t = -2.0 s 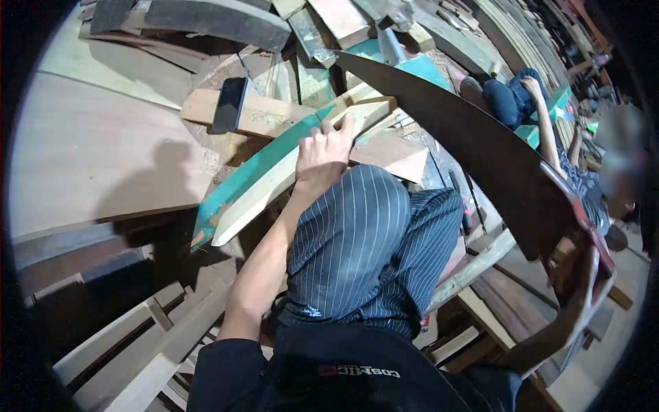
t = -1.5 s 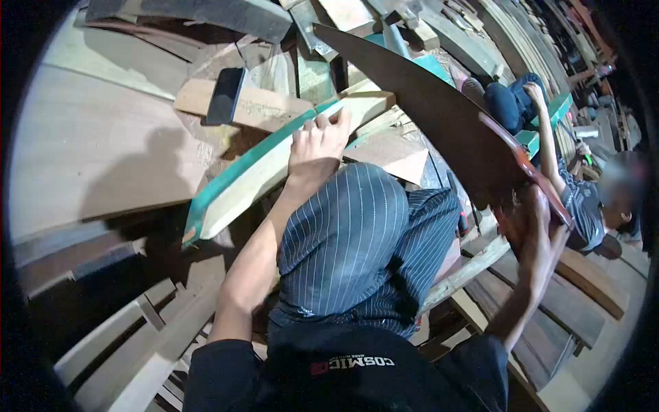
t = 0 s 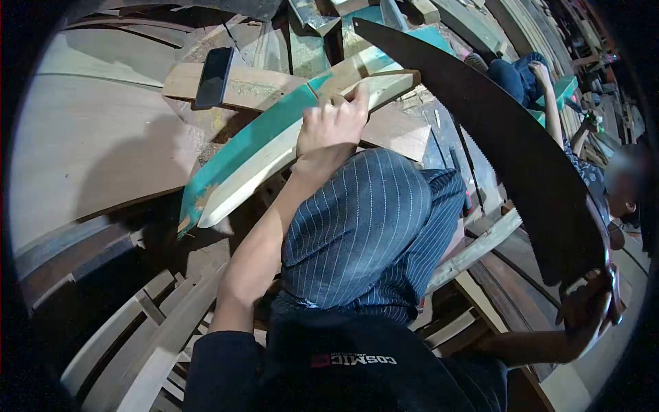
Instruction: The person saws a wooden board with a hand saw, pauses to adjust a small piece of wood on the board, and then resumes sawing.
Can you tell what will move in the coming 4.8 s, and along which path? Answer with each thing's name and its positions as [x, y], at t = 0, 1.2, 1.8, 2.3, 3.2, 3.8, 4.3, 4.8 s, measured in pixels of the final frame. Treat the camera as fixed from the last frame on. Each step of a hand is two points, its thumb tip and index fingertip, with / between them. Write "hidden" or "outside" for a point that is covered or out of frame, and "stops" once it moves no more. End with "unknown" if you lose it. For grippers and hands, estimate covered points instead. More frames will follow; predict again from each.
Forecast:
hand saw with red-brown handle: [515, 154] [486, 117] [462, 77] [499, 137] [459, 73] [479, 86] [488, 140] [477, 162]
pale narrow wooden board: [297, 139] [290, 136] [291, 136] [295, 140] [289, 140] [287, 147] [281, 144] [289, 134]
left hand: [348, 107]/[351, 94] [348, 104]/[343, 78] [345, 109]/[343, 88] [357, 116]/[352, 89] [342, 112]/[344, 86] [351, 100]/[340, 80] [363, 107]/[341, 80] [341, 103]/[336, 86]
right hand: [593, 235]/[590, 223] [568, 207]/[570, 187] [528, 141]/[521, 123] [575, 211]/[566, 208] [521, 113]/[510, 97] [540, 143]/[531, 141] [558, 259]/[559, 246] [538, 275]/[533, 240]

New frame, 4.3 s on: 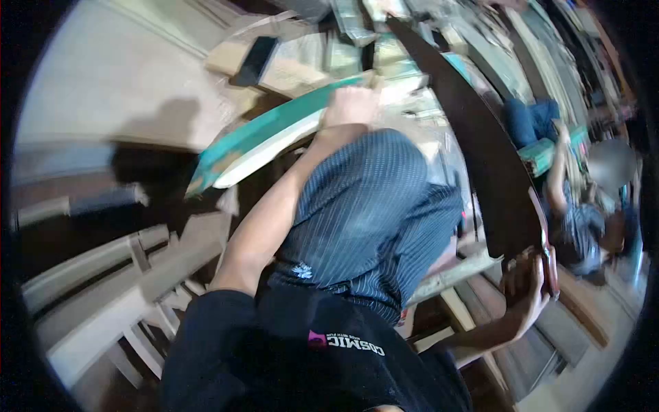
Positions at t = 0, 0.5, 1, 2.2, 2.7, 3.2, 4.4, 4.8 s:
hand saw with red-brown handle: [486, 149] [474, 160] [472, 153] [488, 165] [490, 165] [487, 156] stops
pale narrow wooden board: [309, 126] [305, 126] [302, 127] [337, 111] stops
left hand: [385, 107]/[371, 82] [367, 100]/[366, 86] [369, 98]/[365, 87] [64, 186]/[73, 109] unknown
right hand: [543, 259]/[545, 251] [524, 263]/[519, 234] [556, 292]/[529, 270] [539, 263]/[540, 250] [536, 261]/[536, 253] [537, 262]/[536, 257] [528, 265]/[534, 252] [529, 264]/[538, 253]

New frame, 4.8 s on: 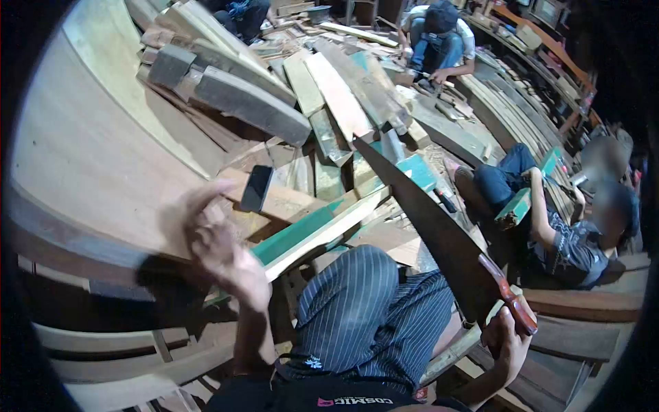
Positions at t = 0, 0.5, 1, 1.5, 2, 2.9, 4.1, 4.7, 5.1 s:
hand saw with red-brown handle: [443, 239] [450, 245] [456, 250] [453, 248] [441, 229] [447, 232] [451, 236] [451, 235] [458, 229]
pale narrow wooden board: [327, 234] [315, 244] [322, 242] [323, 239] [305, 230] [316, 238] stops
left hand: [243, 223]/[237, 204] [351, 236]/[337, 215] [344, 239]/[340, 217] [345, 238]/[341, 216] [338, 225]/[327, 210] [340, 230]/[337, 209] [341, 231]/[335, 215] [346, 229]/[336, 214] [339, 235]/[335, 216]
right hand: [506, 310]/[515, 298] [504, 313]/[504, 316] [499, 317]/[500, 321] [498, 316]/[498, 320] [484, 309]/[484, 303] [507, 305]/[512, 290] [510, 305]/[514, 293] [507, 303]/[503, 299] [512, 285]/[511, 286]

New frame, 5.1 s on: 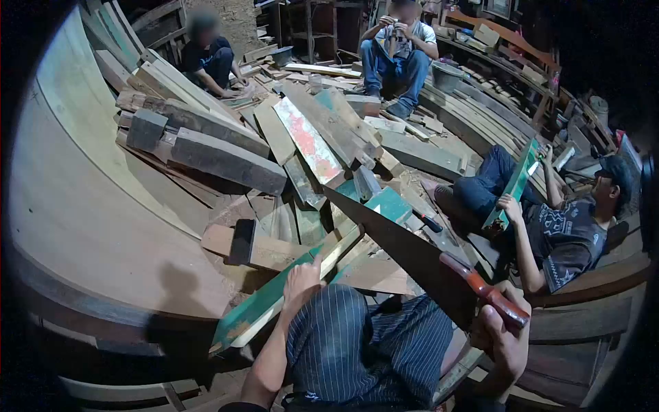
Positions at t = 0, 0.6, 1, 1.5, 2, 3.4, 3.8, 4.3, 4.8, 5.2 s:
hand saw with red-brown handle: [422, 263] [428, 263] [391, 234] [452, 286] [385, 237] [362, 211] [459, 282] [393, 242] [380, 229] [482, 261]
right hand: [486, 305]/[488, 305] [502, 300]/[501, 283] [448, 263]/[442, 256] [551, 334]/[544, 320] [442, 263]/[446, 251] [396, 231]/[392, 227] [544, 331]/[541, 314] [446, 265]/[443, 259] [438, 239]/[435, 239] [593, 299]/[589, 291]

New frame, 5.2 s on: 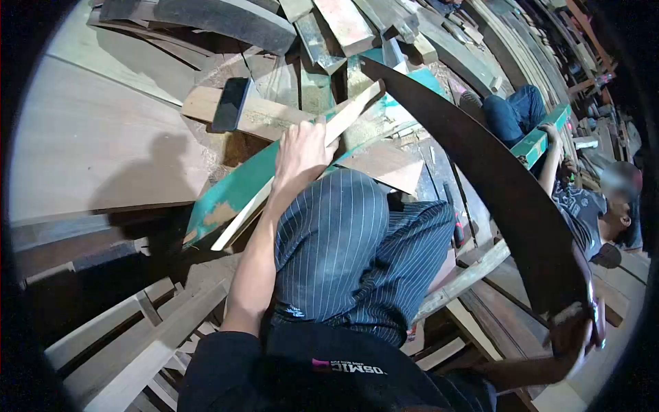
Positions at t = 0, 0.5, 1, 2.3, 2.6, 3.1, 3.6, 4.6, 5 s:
hand saw with red-brown handle: [510, 196] [522, 179] [527, 202] [501, 182] [500, 178] [486, 168] [486, 177] [479, 175] [479, 176]
pale narrow wooden board: [291, 165] [296, 167] [297, 167] [298, 165] [300, 159] [301, 157] [307, 165] stops
left hand: [331, 142]/[318, 128] [336, 146]/[322, 133] [331, 163]/[338, 124] [324, 155]/[324, 144] [327, 156]/[326, 140] [342, 152]/[331, 133] [343, 160]/[335, 139] [349, 163]/[342, 127] [349, 162]/[341, 122]
right hand: [592, 307]/[590, 295] [609, 287]/[612, 274] [602, 325]/[607, 298] [537, 269]/[527, 266] [540, 273]/[532, 267] [525, 261]/[520, 261] [527, 264]/[522, 262] [522, 266]/[519, 255] [521, 266]/[518, 254]

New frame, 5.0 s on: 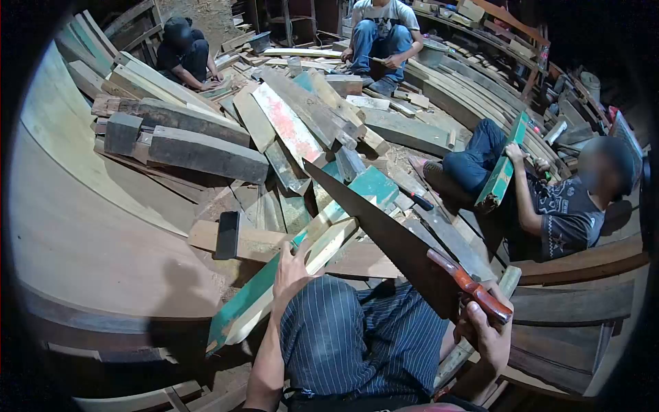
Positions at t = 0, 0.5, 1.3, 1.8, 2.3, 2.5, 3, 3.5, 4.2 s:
hand saw with red-brown handle: [404, 250] [404, 249] [403, 248] [391, 232] [404, 259] [444, 289] [401, 240] [401, 242] [435, 252]
left hand: [322, 269]/[308, 240] [321, 269]/[306, 240] [319, 265]/[310, 238] [316, 269]/[310, 246] [314, 270]/[304, 254] [309, 264]/[305, 252] [317, 266]/[307, 255] [313, 264]/[308, 258] [319, 261]/[308, 254]
right hand: [470, 303]/[469, 294] [469, 303]/[468, 295] [469, 302]/[469, 295] [456, 268]/[453, 264] [475, 294]/[467, 282] [532, 332]/[527, 319] [475, 254]/[468, 251] [469, 265]/[465, 260] [521, 286]/[521, 268]

